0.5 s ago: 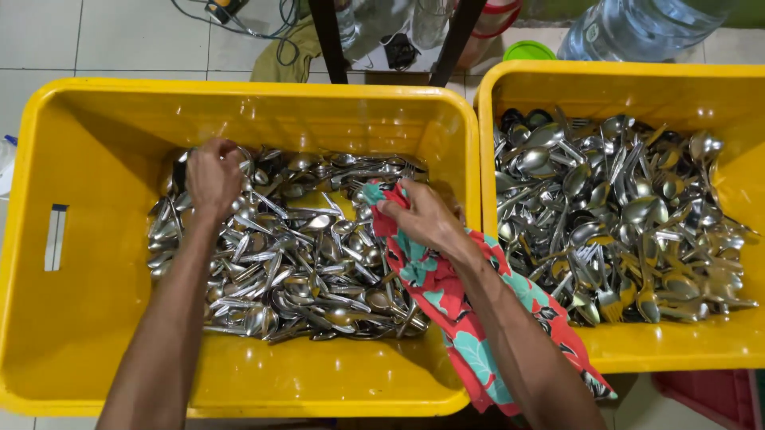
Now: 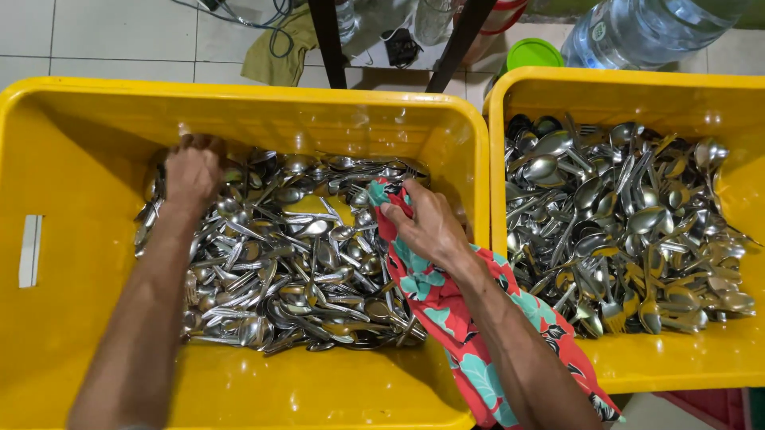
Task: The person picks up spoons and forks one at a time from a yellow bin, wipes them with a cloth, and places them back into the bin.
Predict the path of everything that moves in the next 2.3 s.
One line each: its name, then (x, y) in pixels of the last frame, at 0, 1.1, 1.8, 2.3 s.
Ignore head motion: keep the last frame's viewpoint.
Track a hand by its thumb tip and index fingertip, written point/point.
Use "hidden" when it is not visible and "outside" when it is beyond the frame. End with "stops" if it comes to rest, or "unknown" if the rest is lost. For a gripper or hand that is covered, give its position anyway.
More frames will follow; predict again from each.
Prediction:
left hand: (217, 161)/(211, 145) (304, 257)/(280, 266) (270, 220)/(264, 229) (267, 212)/(262, 214)

